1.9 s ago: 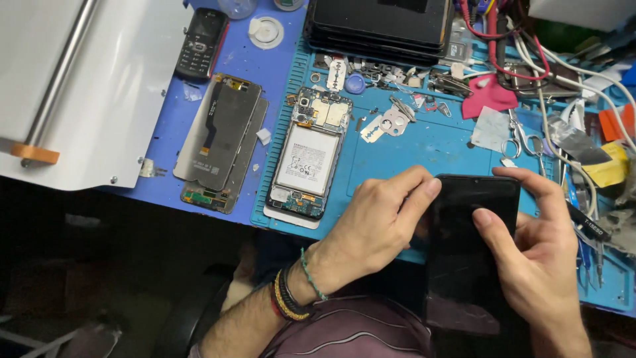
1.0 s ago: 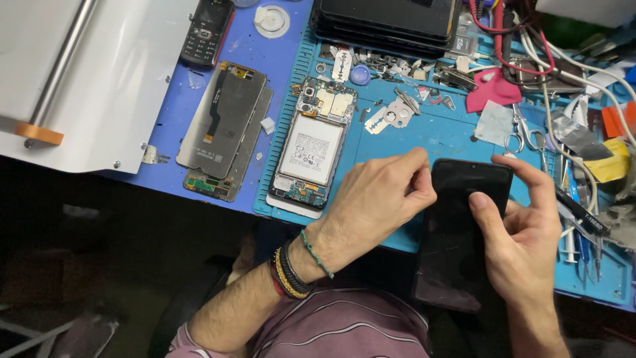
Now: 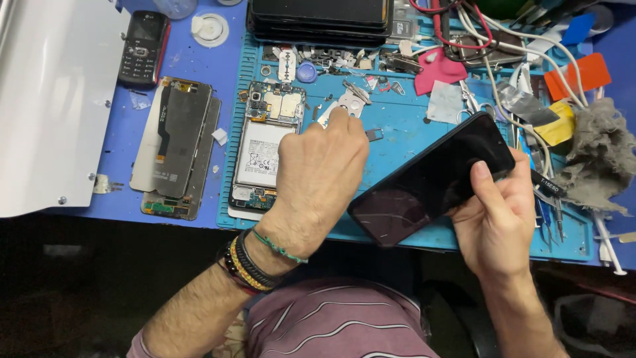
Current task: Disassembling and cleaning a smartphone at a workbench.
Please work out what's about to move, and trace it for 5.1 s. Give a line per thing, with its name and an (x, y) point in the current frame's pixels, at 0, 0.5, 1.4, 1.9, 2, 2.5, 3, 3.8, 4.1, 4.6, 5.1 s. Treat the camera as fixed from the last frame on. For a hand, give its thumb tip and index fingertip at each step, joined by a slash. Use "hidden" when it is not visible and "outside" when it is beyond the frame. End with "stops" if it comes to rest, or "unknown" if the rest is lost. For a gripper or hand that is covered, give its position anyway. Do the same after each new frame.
dark teal smartphone: (432, 180) (472, 163) (346, 193) (327, 184) (326, 174) (348, 175) (349, 203) (382, 233) (377, 229) (372, 231) (367, 233)
black tweezers: (543, 182) (543, 182) (543, 182) (543, 182) (543, 182) (523, 165) (517, 147) outside (564, 126) (516, 185) (516, 185)
gray cleaning rag: (599, 156) (599, 156) (599, 156) (599, 156) (599, 156) (599, 156) (599, 156) (599, 156) (599, 156) (599, 156) outside
left hand: (341, 138)/(340, 143) (405, 219)/(423, 182) (327, 165)/(307, 145) (286, 156)/(260, 122) (281, 148)/(272, 118) (315, 178)/(323, 129) (292, 276)/(305, 243) (337, 282)/(347, 273) (326, 275)/(328, 274) (341, 293)/(337, 283) (326, 293)/(338, 285)
right hand: (481, 171)/(494, 142) (488, 167)/(466, 123) (420, 213)/(420, 188) (476, 187)/(487, 165) (474, 182)/(480, 164) (526, 179)/(541, 154) (537, 159)/(539, 137) outside (578, 149)/(587, 124) (621, 139)/(630, 121) (604, 176)/(585, 151)

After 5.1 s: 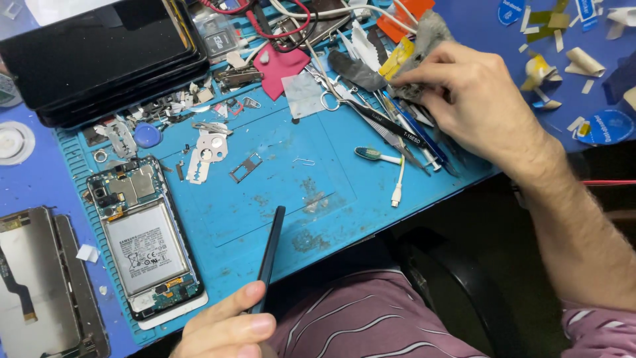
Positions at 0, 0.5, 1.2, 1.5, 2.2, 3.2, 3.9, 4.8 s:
dark teal smartphone: (266, 268) (267, 264) (268, 266) (271, 267) (279, 274) (102, 290) (163, 281) (191, 269)
gray cleaning rag: (427, 45) (436, 36) (416, 55) stops
small pry blade with yellow tape: hidden hidden hidden (416, 123) (413, 119) (382, 119) (259, 184) (185, 225)
left hand: (258, 353)/(257, 345) (258, 347)/(260, 340) (256, 353)/(264, 341) (267, 350)/(261, 342) (269, 348)/(275, 342) outside/(1, 224) outside/(66, 207) (64, 291)/(91, 238)
right hand: (424, 98)/(398, 85) (433, 74)/(428, 29) (422, 128)/(428, 112) (442, 107)/(435, 96) (419, 131)/(438, 130) (383, 129)/(385, 90) (261, 202)/(251, 175) (199, 232)/(182, 223)

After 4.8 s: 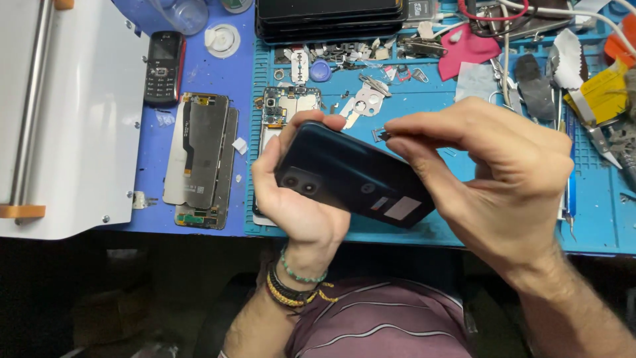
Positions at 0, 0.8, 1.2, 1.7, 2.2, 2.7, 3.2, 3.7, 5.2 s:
dark teal smartphone: (356, 177) (367, 174) (370, 172) (370, 172) (379, 171) (382, 174) (381, 176) (365, 169) (368, 169)
small pry blade with yellow tape: (389, 134) (394, 146) (394, 146) (400, 143) (417, 138) (424, 139) (428, 145) (429, 159) (392, 134)
left hand: (272, 144)/(310, 113) (285, 135)/(347, 123) (288, 135)/(350, 122) (290, 138)/(362, 120) (352, 140)/(390, 120) (354, 142)/(392, 125) (364, 145)/(395, 126) (321, 138)/(359, 118) (339, 142)/(376, 127)
right hand: (397, 146)/(397, 129) (403, 156)/(401, 132) (406, 156)/(402, 131) (416, 157)/(405, 133) (419, 153)/(423, 138) (412, 149)/(417, 140) (420, 152)/(426, 144) (431, 168)/(430, 158) (389, 138)/(396, 130)

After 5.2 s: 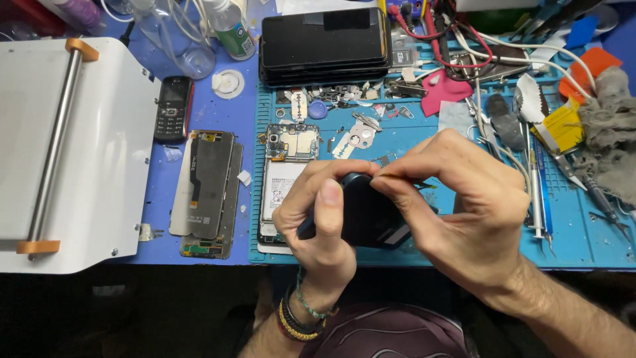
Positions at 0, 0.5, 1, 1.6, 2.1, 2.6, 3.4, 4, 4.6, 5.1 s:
small pry blade with yellow tape: (384, 179) (406, 191) (431, 204) (416, 202) (404, 193) (406, 199) (434, 217) (415, 210) (399, 196) (393, 195)
left hand: (337, 189)/(369, 173) (326, 191)/(360, 170) (304, 177)/(338, 157) (301, 183)/(341, 166) (328, 191)/(368, 173) (331, 201)/(369, 179) (314, 194)/(354, 177) (320, 193)/(360, 176) (341, 195)/(374, 178) (336, 195)/(363, 182)
right hand: (381, 183)/(387, 177) (405, 196)/(408, 189) (436, 207)/(436, 200) (417, 206)/(418, 199) (396, 194)/(404, 186) (398, 206)/(405, 197) (438, 223)/(437, 214) (414, 214)/(420, 208) (393, 199)/(408, 196) (387, 197)/(397, 191)

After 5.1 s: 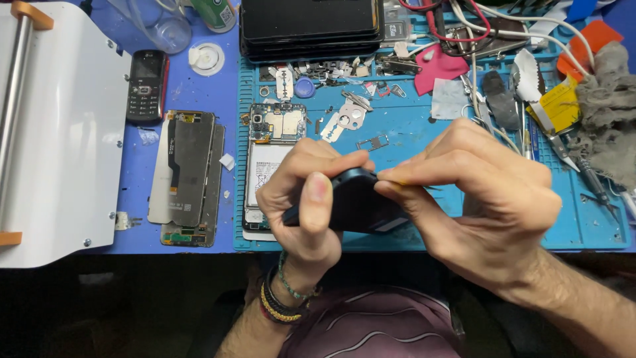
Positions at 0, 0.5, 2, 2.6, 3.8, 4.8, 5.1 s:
dark teal smartphone: (358, 204) (358, 198) (360, 202) (371, 210) (341, 193) (347, 194) (349, 193)
small pry blade with yellow tape: (390, 181) (428, 201) (411, 193) (398, 182) (406, 189) (406, 194) (410, 194)
left hand: (328, 182)/(357, 167) (309, 179)/(336, 159) (323, 172)/(352, 160) (349, 184)/(373, 174) (269, 195)/(294, 157) (283, 205)/(315, 170) (288, 208)/(319, 174)
right hand: (383, 183)/(395, 178) (429, 208)/(428, 197) (407, 191)/(416, 190) (386, 184)/(398, 177) (412, 193)/(412, 178) (413, 193)/(414, 182) (427, 196)/(417, 188)

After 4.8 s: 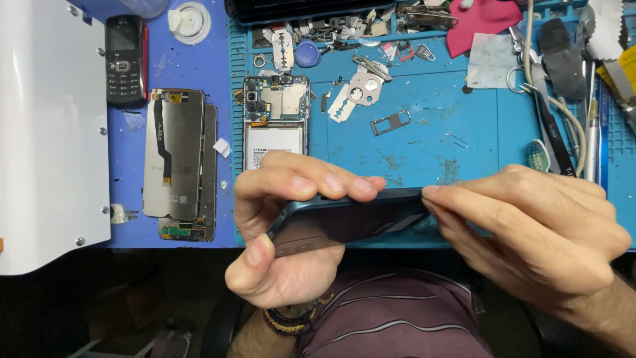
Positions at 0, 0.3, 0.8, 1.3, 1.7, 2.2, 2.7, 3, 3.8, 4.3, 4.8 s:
dark teal smartphone: (348, 221) (350, 224) (355, 227) (350, 233) (352, 239) (356, 251) (368, 230) (365, 217) (369, 225) (367, 236) (372, 227)
small pry blade with yellow tape: (427, 197) (433, 197) (438, 199) (436, 205) (424, 202) (418, 209) (434, 194) (456, 191) (425, 187) (391, 189) (439, 199)
left hand: (266, 237)/(305, 191) (269, 247)/(309, 199) (275, 243)/(321, 195) (280, 250)/(323, 202) (295, 249)/(343, 203) (322, 267)/(369, 208) (299, 240)/(338, 195) (287, 226)/(325, 179) (289, 217)/(342, 173) (307, 236)/(352, 183) (287, 226)/(336, 179)
right hand: (436, 194)/(438, 184) (453, 199)/(441, 192) (446, 193)/(447, 186) (436, 197)/(439, 187) (413, 189)/(427, 180) (419, 194)/(424, 185) (442, 194)/(440, 185) (468, 194)/(463, 185) (432, 189)/(431, 186) (397, 193)/(401, 188) (438, 206)/(445, 203)

